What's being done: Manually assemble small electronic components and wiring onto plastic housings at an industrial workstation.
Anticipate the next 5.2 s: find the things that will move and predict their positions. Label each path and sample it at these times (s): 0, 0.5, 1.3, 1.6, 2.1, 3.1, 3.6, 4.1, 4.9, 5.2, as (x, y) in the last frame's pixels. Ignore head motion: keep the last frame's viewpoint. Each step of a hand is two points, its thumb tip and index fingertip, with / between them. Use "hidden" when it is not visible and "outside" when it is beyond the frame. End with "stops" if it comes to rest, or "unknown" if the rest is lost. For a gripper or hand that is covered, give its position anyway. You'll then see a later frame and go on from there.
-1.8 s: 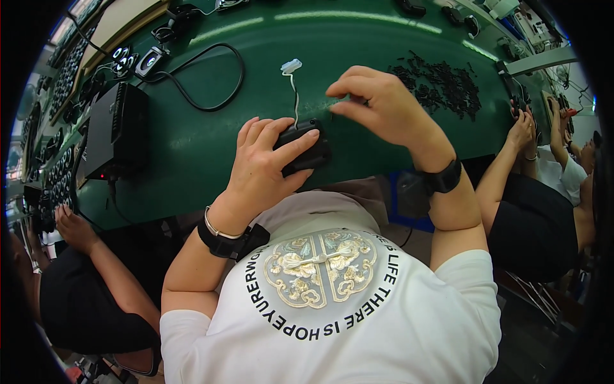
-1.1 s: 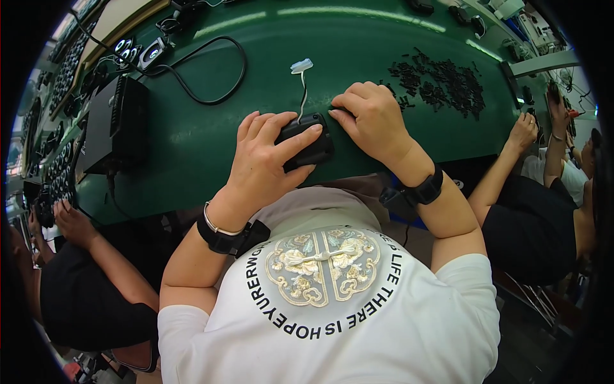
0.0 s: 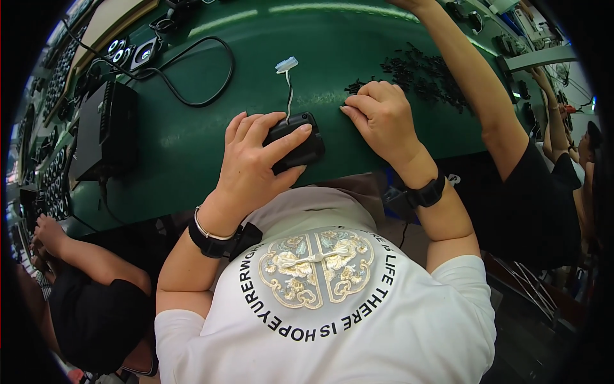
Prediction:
black speaker housing with white connector wire: (296, 142) (292, 140) (295, 133) (299, 140) (297, 141) (298, 139) outside outside stops
left hand: (294, 165)/(310, 130) (295, 164)/(310, 128) (302, 162)/(317, 128) (296, 163)/(312, 128) (295, 163)/(310, 128) (296, 167)/(308, 134) outside outside (171, 27)/(170, 7) (169, 62)/(161, 36)
right hand: (349, 107)/(352, 99) (343, 126)/(341, 115) (305, 169)/(293, 162) (353, 134)/(351, 123) (369, 110)/(368, 104) (298, 126)/(290, 112) (412, 154)/(417, 151) (427, 149)/(434, 145) outside (202, 13)/(196, 14)

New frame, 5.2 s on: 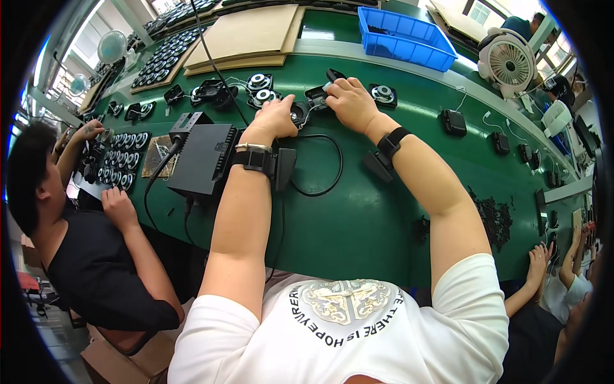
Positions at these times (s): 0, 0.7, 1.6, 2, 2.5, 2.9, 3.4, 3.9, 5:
black housing cover with white connector wire: (319, 96) (347, 101) (385, 193) (362, 159) (324, 201) (352, 191) (357, 193) (363, 208) (369, 213)
round speaker on black square base: (296, 115) (315, 112) (370, 228) (370, 228) (362, 222) (359, 243) stops
left hand: (292, 131)/(290, 102) (313, 111)/(307, 109) (361, 199)/(352, 169) (345, 150)/(354, 151) (303, 195)/(324, 188) (334, 191)/(335, 165) (348, 176)/(346, 163) (352, 193)/(354, 187) (349, 228)/(371, 175)
right hand: (335, 105)/(330, 103) (357, 110)/(354, 94) (376, 164)/(364, 162) (387, 200)/(402, 184) (365, 239)/(364, 189) (352, 217)/(361, 160) (354, 217)/(362, 169) (358, 225)/(367, 184) (370, 229)/(374, 191)

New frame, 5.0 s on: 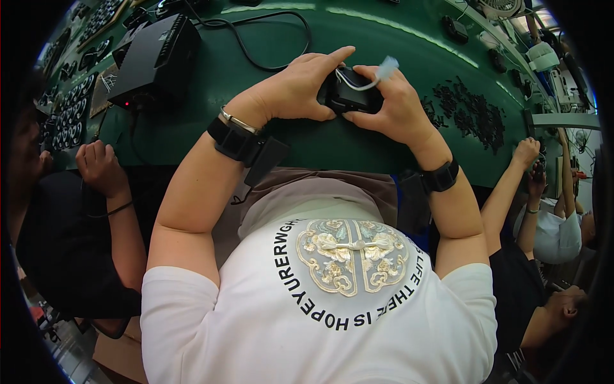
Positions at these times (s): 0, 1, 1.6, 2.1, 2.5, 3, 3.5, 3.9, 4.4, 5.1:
black housing cover with white connector wire: (353, 91) (347, 98) (342, 117) (336, 126) (334, 118) (337, 121) (346, 124) stops
left hand: (330, 111)/(352, 48) (330, 123)/(343, 94) (331, 138)/(353, 106) (321, 147)/(350, 116) (316, 140)/(348, 109) (318, 146)/(355, 113) (330, 149)/(363, 116) (331, 147)/(365, 115) (326, 148)/(361, 116) unknown
right hand: (356, 112)/(357, 68) (339, 118)/(357, 80) (356, 129)/(347, 83) (347, 143)/(340, 101) (417, 131)/(421, 120) (413, 129)/(416, 121) (372, 100)/(376, 97) (396, 107)/(395, 100) (412, 128)/(415, 121) (376, 142)/(378, 134)

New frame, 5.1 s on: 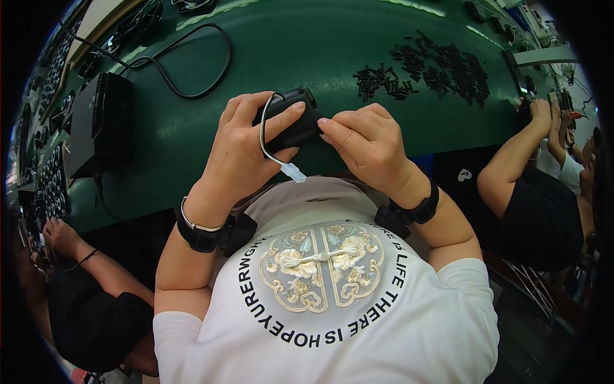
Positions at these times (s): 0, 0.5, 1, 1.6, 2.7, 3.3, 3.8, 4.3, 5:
black housing cover with white connector wire: (292, 120) (292, 120) (287, 118) (292, 117) (290, 120) (290, 122) (288, 112) outside outside
right hand: (334, 131)/(331, 122) (362, 95)/(363, 86) (317, 133)/(314, 126) (332, 117)/(336, 107) (278, 79)/(278, 79) (275, 101)/(273, 95) (321, 68)/(319, 64) (392, 138)/(394, 136) (377, 135)/(382, 132)

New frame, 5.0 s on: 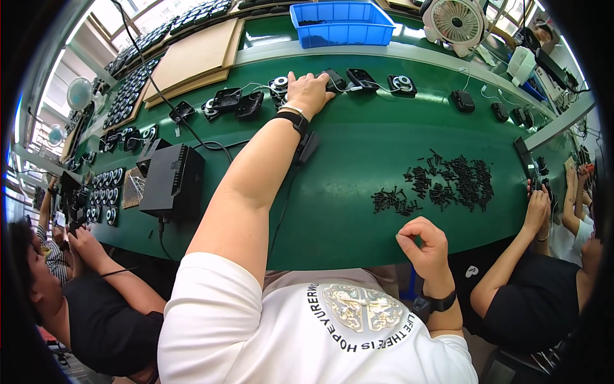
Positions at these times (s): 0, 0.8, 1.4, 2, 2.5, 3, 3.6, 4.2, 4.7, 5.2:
black housing cover with white connector wire: (249, 105) (249, 105) (265, 101) (263, 106) (302, 219) (316, 242) (322, 233) (321, 257) (331, 233) (333, 231)
round speaker on black square base: (281, 97) (294, 99) (303, 101) (306, 114) (331, 224) (321, 256) stops
left hand: (332, 94)/(323, 79) (320, 75)/(324, 67) (265, 110)/(260, 90) (264, 122)/(261, 108) (288, 186)/(294, 174) (318, 181)/(324, 177) (325, 208)/(317, 190) (289, 216)/(305, 207) (301, 203)/(307, 184) (335, 235)/(326, 206)
right hand: (399, 238)/(403, 236) (399, 233)/(403, 231) (310, 115)/(316, 92) (310, 130)/(322, 101) (330, 241)/(352, 197) (334, 237)/(319, 186) (336, 231)/(329, 178) (341, 244)/(321, 205) (346, 243)/(325, 203) (348, 247)/(327, 204)

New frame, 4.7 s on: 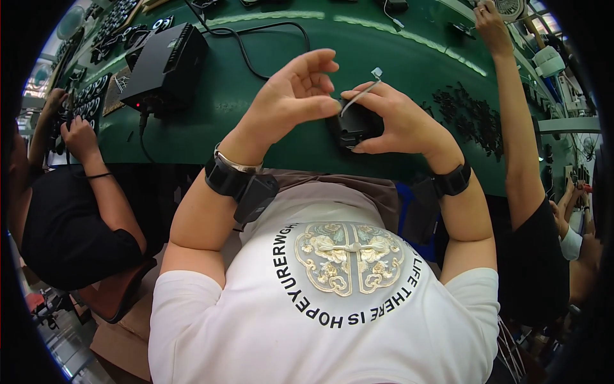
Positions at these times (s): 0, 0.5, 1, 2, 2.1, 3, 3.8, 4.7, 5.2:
black housing cover with white connector wire: (357, 122) (360, 121) (365, 127) (365, 142) (354, 143) (329, 133) (341, 135) (346, 142) (343, 142)
round speaker on black square base: (349, 140) (354, 137) (361, 135) hidden hidden hidden hidden hidden hidden
left hand: (327, 77)/(335, 61) (352, 134)/(347, 100) (351, 154)/(346, 81) (344, 166)/(347, 94) (341, 165)/(345, 94) (327, 148)/(343, 122) (330, 159)/(351, 127) (337, 165)/(360, 137) (338, 166)/(361, 138)
right hand: (361, 149)/(345, 97) (363, 153)/(348, 98) (373, 150)/(354, 100) (370, 165)/(348, 119) (365, 164)/(344, 119) (330, 161)/(350, 111) (404, 129)/(405, 125) (409, 128)/(412, 123) (373, 126)/(372, 120)

